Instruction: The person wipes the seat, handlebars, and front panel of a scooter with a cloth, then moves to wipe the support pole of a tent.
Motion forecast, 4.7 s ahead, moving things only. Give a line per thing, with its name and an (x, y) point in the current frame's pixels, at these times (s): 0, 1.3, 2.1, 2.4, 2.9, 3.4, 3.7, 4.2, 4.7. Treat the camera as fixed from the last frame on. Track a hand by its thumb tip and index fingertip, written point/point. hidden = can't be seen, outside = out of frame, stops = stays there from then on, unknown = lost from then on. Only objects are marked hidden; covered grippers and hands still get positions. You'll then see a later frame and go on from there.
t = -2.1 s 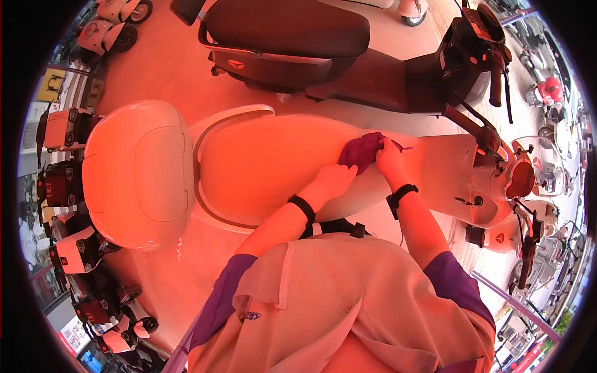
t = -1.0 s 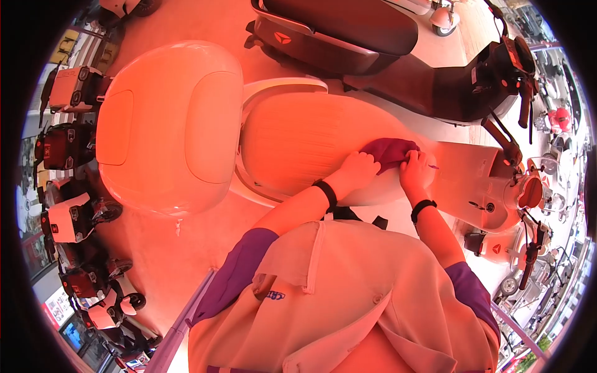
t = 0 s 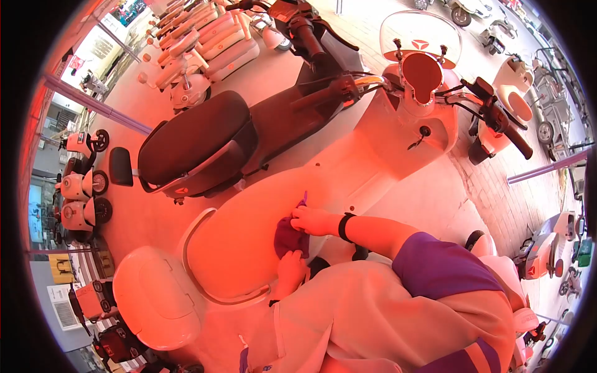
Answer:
purple cleaning cloth: (290, 237) (370, 84) (383, 97) (378, 100) (385, 121) (374, 95) (369, 83) (382, 84) (324, 106)
left hand: (301, 259)/(302, 253) (379, 113)/(382, 107) (372, 122)/(373, 112) (359, 107)/(356, 98) (376, 122)/(377, 113) (381, 124)/(382, 126) (372, 107)/(374, 107) (381, 114)/(376, 118) (365, 146)/(368, 142)
right hand: (304, 231)/(300, 229) (379, 89)/(369, 71) (389, 95)/(389, 79) (398, 101)/(392, 83) (392, 122)/(385, 107) (384, 93)/(373, 77) (378, 82)/(364, 68) (387, 69)/(382, 61) (326, 115)/(318, 107)

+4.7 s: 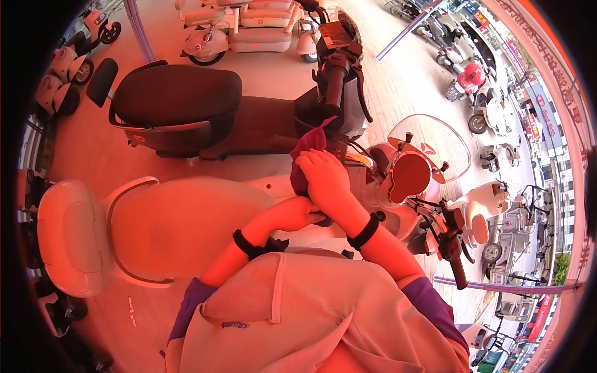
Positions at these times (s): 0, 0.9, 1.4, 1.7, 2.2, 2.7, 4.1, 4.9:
purple cleaning cloth: (306, 160) (354, 181) (350, 164) (359, 166) (402, 181) (435, 229) (458, 279) (459, 269)
left hand: (320, 218)/(325, 214) (340, 227)/(339, 223) (335, 174)/(340, 171) (347, 168)/(354, 161) (389, 188)/(390, 186) (438, 225)/(444, 212) (445, 269)/(446, 264) (434, 288)/(430, 282)
right hand: (302, 172)/(300, 160) (380, 176)/(381, 160) (357, 169)/(361, 152) (364, 176)/(370, 157) (407, 203)/(411, 189) (426, 241)/(430, 231) (468, 284)/(476, 277) (457, 275)/(475, 263)

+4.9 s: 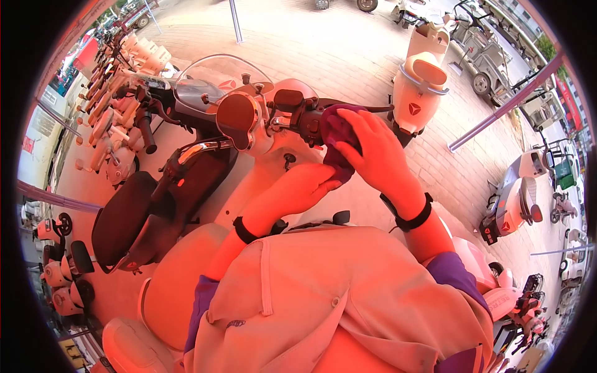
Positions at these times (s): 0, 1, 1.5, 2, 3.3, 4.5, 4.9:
purple cleaning cloth: (339, 138) (400, 147) (324, 102) (386, 134) (266, 164) (258, 174) (241, 167)
left hand: (336, 185)/(326, 183) (381, 175)/(381, 179) (363, 142)/(367, 145) (352, 156)/(356, 152) (279, 191)/(282, 193) (251, 191)/(254, 194) (232, 178)/(237, 179)
right hand: (342, 147)/(344, 113) (408, 137)/(415, 122) (344, 117)/(325, 101) (391, 133)/(391, 126) (267, 173)/(263, 162) (264, 170)/(268, 159) (244, 168)/(250, 158)

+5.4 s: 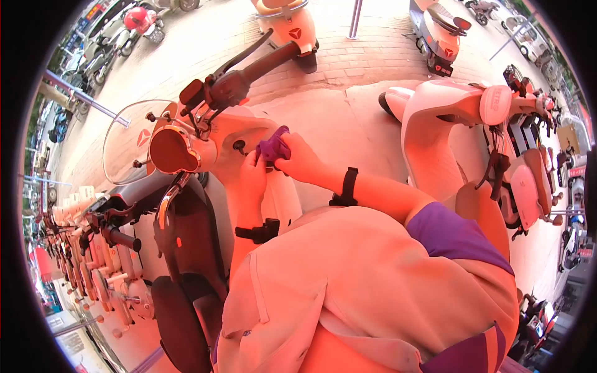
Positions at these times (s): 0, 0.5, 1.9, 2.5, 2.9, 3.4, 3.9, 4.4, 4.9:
purple cleaning cloth: (273, 149) (429, 170) (525, 141) (513, 139) (504, 131) (507, 139) (515, 122) (507, 134) (507, 140)
left hand: (263, 151)/(267, 147) (408, 161)/(411, 163) (516, 144)/(512, 143) (516, 146)/(513, 147) (503, 137)/(502, 140) (507, 151)/(503, 151) (517, 140)/(514, 142) (509, 147)/(507, 148) (504, 145)/(502, 144)
right hand: (277, 162)/(280, 148) (443, 177)/(448, 160) (531, 140)/(533, 133) (510, 130)/(509, 123) (505, 123)/(502, 118) (507, 137)/(506, 130) (515, 104)/(512, 98) (507, 120)/(500, 113) (509, 144)/(506, 133)

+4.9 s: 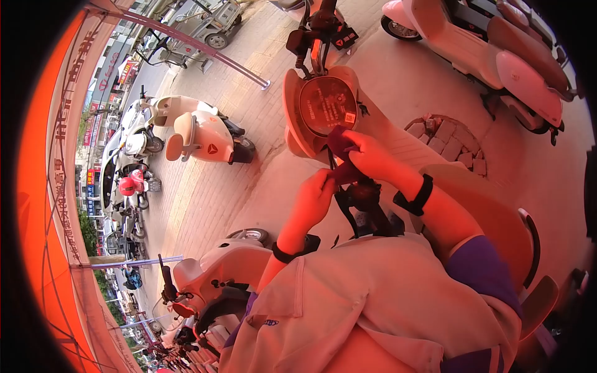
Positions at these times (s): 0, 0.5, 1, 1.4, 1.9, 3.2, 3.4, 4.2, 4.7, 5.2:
purple cleaning cloth: (343, 155) (340, 157) (312, 184) (366, 242) (371, 242) (294, 123) (294, 135) (294, 140) (288, 117) (278, 84)
left hand: (332, 180)/(334, 177) (328, 174)/(326, 177) (293, 182)/(299, 183) (324, 225)/(328, 223) (336, 250)/(335, 246) (283, 134)/(288, 121) (281, 154)/(289, 147) (279, 141)/(282, 134) (285, 113)/(290, 105) (277, 85)/(282, 70)
right hand: (355, 152)/(341, 139) (340, 162)/(340, 149) (316, 215)/(313, 202) (375, 255)/(392, 253) (374, 253)/(388, 243) (292, 148)/(300, 152) (293, 171)/(300, 172) (289, 156)/(296, 159) (282, 123)/(283, 133) (266, 100)/(270, 109)

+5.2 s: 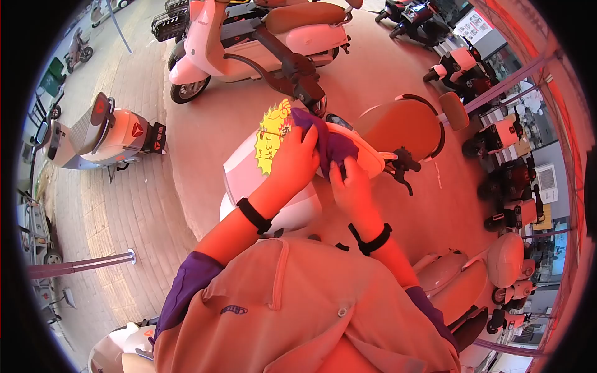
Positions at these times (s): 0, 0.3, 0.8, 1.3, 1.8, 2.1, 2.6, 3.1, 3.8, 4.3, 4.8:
purple cleaning cloth: (326, 142) (325, 137) (322, 152) (288, 179) (286, 187) (276, 191) (241, 183) (269, 204) (382, 163) (390, 168) (424, 162)
left hand: (313, 149)/(314, 129) (304, 138)/(305, 117) (311, 160)/(315, 137) (278, 186)/(271, 169) (283, 195)/(274, 180) (277, 203)/(275, 181) (244, 175)/(234, 165) (262, 186)/(255, 175) (355, 157)/(341, 142) (377, 156)/(373, 137) (415, 161)/(416, 148)
right hand: (331, 166)/(340, 170) (332, 162)/(337, 170) (328, 180)/(328, 174) (303, 195)/(307, 186) (298, 201)/(303, 201) (286, 210)/(294, 208) (250, 203)/(257, 200) (286, 205)/(294, 206) (408, 166)/(404, 161) (409, 171)/(405, 163) (438, 158)/(436, 152)

